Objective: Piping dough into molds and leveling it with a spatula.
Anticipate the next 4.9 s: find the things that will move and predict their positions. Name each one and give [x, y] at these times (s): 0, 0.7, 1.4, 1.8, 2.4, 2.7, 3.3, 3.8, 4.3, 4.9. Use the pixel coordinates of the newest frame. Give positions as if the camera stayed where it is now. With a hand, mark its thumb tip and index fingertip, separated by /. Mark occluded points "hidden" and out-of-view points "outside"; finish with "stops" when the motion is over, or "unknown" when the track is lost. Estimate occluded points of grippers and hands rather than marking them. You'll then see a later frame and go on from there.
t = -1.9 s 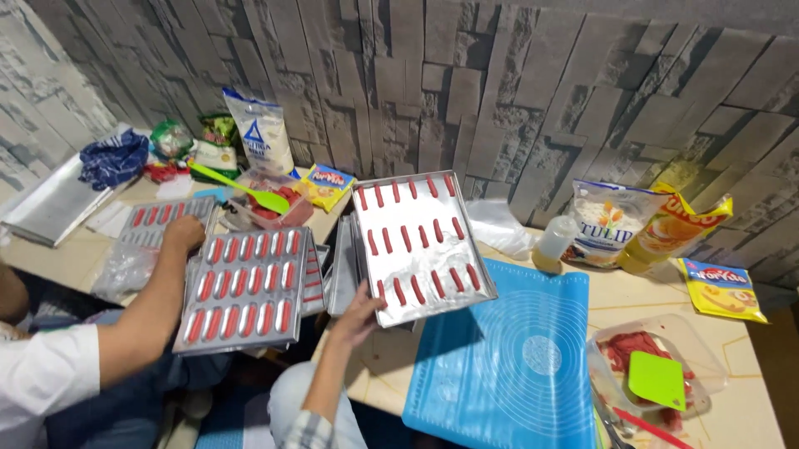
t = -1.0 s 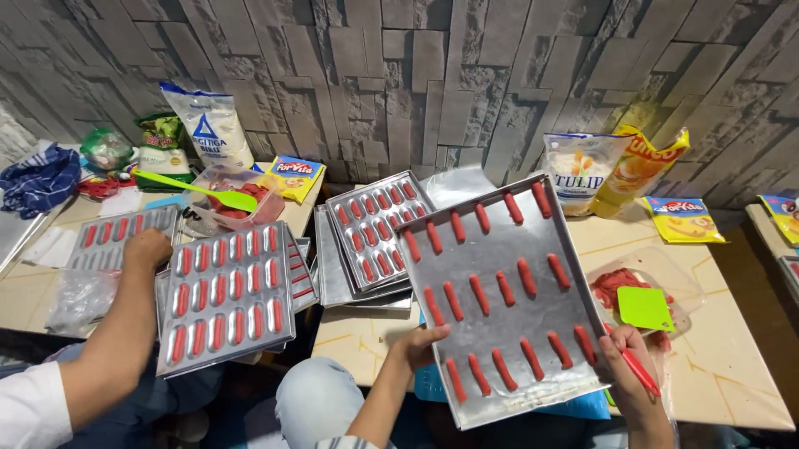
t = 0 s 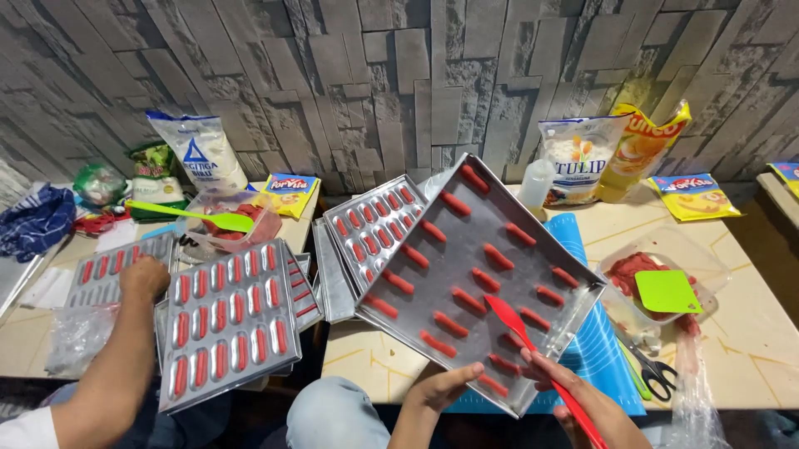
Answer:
flat metal tray with red dough strips: [481, 282] [491, 280] [504, 289] [509, 302] [517, 313] [514, 309] [510, 313] [511, 314] [514, 325] [517, 336]
red silicone spatula: [543, 368] [557, 344] [574, 351] [574, 358] [603, 360] [587, 366] [594, 370] [603, 370] [591, 366] [586, 367]
left hand: [477, 375]/[476, 340] [482, 364]/[481, 338] [487, 369]/[481, 344] [487, 370]/[483, 349] [481, 364]/[479, 344] [474, 354]/[472, 339] [453, 332]/[461, 317] [444, 324]/[458, 313] [449, 327]/[458, 313] [457, 331]/[458, 321]
right hand: [553, 407]/[533, 358] [575, 380]/[547, 342] [587, 375]/[566, 361] [588, 380]/[566, 362] [617, 377]/[591, 363] [597, 380]/[575, 370] [603, 379]/[578, 373] [615, 376]/[592, 371] [604, 378]/[580, 371] [596, 378]/[576, 370]

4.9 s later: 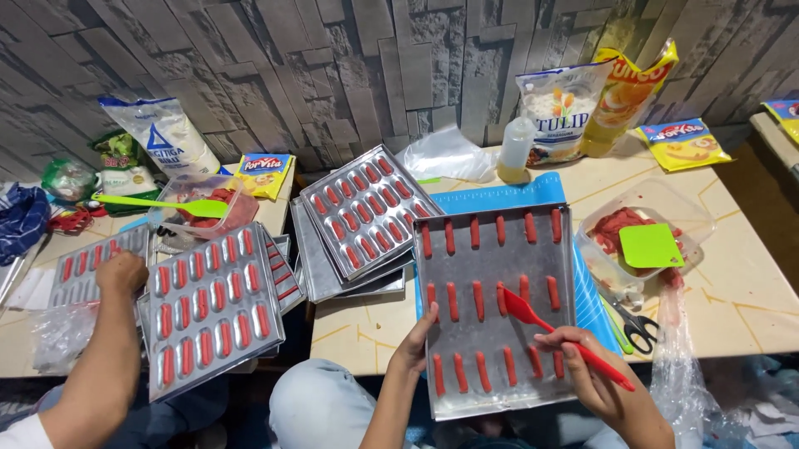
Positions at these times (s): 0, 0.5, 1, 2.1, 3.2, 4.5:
flat metal tray with red dough strips: [497, 311] [500, 311] [502, 308] [498, 298] [486, 283] [476, 287]
red silicone spatula: [563, 338] [557, 345] [549, 351] [524, 352] [541, 358] [583, 342]
left hand: [435, 310]/[440, 299] [434, 309]/[436, 297] [433, 305]/[441, 290] [440, 313]/[445, 304] [416, 293]/[435, 281] [409, 284]/[427, 272]
right hand: [569, 349]/[550, 342] [556, 359]/[537, 353] [546, 358]/[535, 356] [521, 375]/[510, 351] [536, 385]/[522, 353] [575, 365]/[562, 333]

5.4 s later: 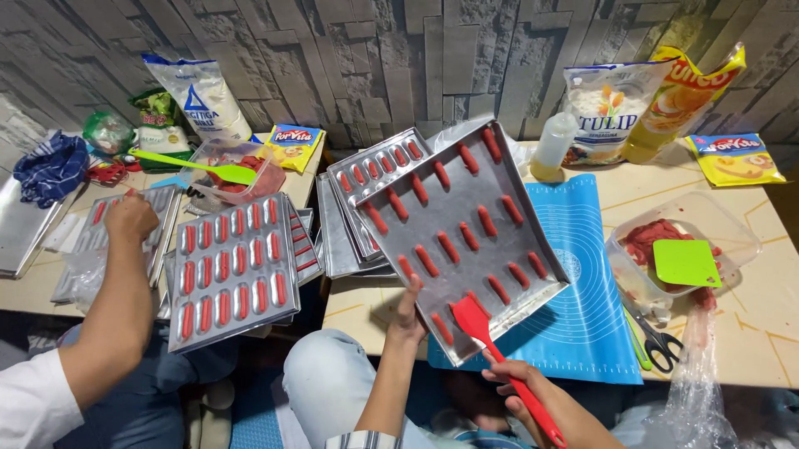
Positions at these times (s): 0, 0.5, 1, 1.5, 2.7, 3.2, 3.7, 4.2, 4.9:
flat metal tray with red dough strips: [463, 242] [477, 247] [479, 251] [475, 252] [482, 255] [479, 256] [475, 258] [461, 249] [458, 247]
red silicone spatula: [502, 364] [511, 358] [496, 349] [487, 347] [568, 333] [561, 336] [573, 329] [587, 346] [625, 345]
left hand: [417, 285]/[432, 267] [432, 290]/[445, 271] [433, 288]/[448, 272] [423, 283]/[443, 269] [420, 285]/[442, 269] [421, 287]/[440, 270] [425, 288]/[442, 272] [406, 281]/[425, 264] [386, 273]/[405, 250]
right hand: [507, 401]/[491, 374] [511, 377]/[497, 362] [491, 362]/[486, 356] [486, 364]/[470, 347] [560, 358]/[551, 331] [555, 358]/[547, 328] [565, 350]/[556, 327] [580, 358]/[573, 348] [627, 363]/[612, 352]

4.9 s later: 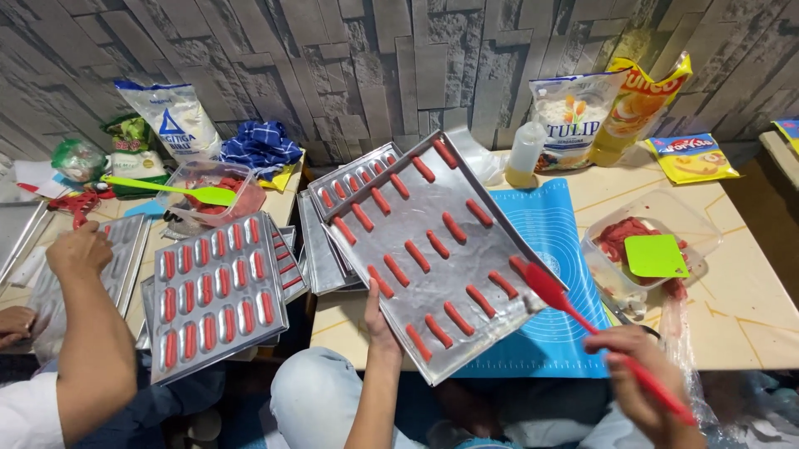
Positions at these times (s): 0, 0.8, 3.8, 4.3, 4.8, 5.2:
flat metal tray with red dough strips: [442, 256] [441, 253] [457, 265] [452, 264] [459, 286] [451, 282]
red silicone spatula: [603, 340] [582, 356] [534, 308] [529, 312] [529, 332] [532, 325]
left hand: [373, 284]/[390, 261] [369, 285]/[383, 262] [378, 265]/[400, 255] [302, 295]/[301, 272] [350, 302]/[353, 280] [346, 290]/[355, 270]
right hand: [606, 358]/[591, 348] [572, 374]/[564, 351] unknown

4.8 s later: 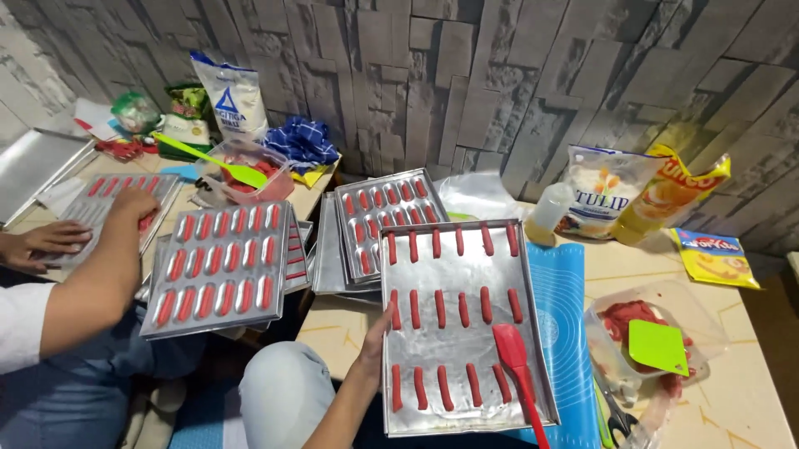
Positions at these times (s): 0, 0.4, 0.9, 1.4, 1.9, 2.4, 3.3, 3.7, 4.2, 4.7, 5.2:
flat metal tray with red dough strips: [463, 323] [457, 318] [459, 315] [453, 315] [396, 290] [476, 346] [459, 257] [394, 198] [385, 211] [389, 213] [392, 204]
red silicone spatula: [524, 387] [536, 378] [569, 378] [618, 379] [543, 372] [519, 356] [476, 328] stops
stack of metal mold trays with red dough: [390, 215] [390, 215] [390, 215] [390, 215] [390, 215] [390, 215] [352, 218] [370, 257] [368, 269] [371, 267] [378, 252]
left hand: [355, 314]/[361, 292] [353, 301]/[366, 284] [389, 306]/[406, 295] [392, 307]/[402, 296] [338, 294]/[344, 276] [386, 305]/[399, 298] [347, 276]/[344, 268] [342, 275]/[339, 271] [343, 262]/[339, 259] [356, 250]/[344, 232] [338, 225]/[331, 232]

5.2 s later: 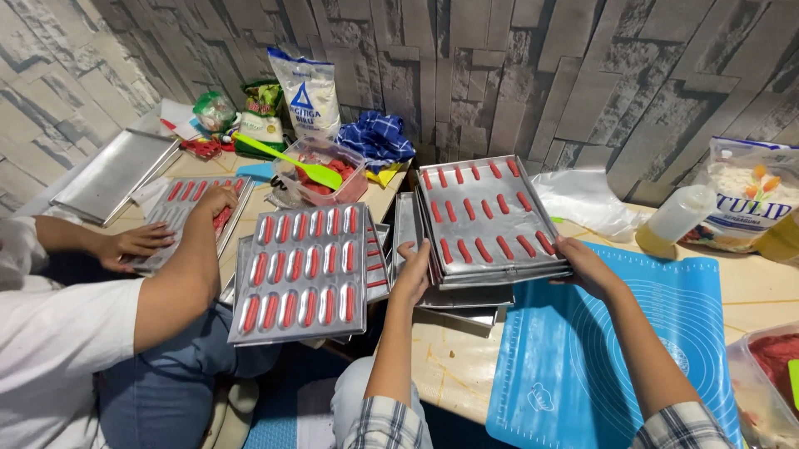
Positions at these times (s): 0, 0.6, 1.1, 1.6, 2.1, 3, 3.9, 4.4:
flat metal tray with red dough strips: [487, 215] [498, 198] [463, 172] [460, 165] [464, 170] [527, 202] [503, 260] [502, 259]
stack of metal mold trays with red dough: [487, 277] [501, 283] [475, 269] [473, 264] [481, 271] [519, 315] [492, 331] [489, 329]
empty flat metal tray: [462, 294] [462, 294] [462, 294] [462, 294] [589, 269] [652, 369] stops
left hand: [427, 238]/[414, 243] [430, 236]/[439, 238] [393, 234]/[412, 230] [384, 237]/[405, 237] [394, 243]/[414, 238] [428, 247]/[443, 245] [425, 280]/[430, 275] [462, 275]/[459, 260]
right hand: [556, 235]/[552, 243] [584, 229]/[573, 236] [548, 260]/[541, 262] [507, 285]/[515, 289] [665, 316]/[668, 326] [710, 246]/[644, 233] [573, 263]/[560, 262] [556, 269]/[553, 268]

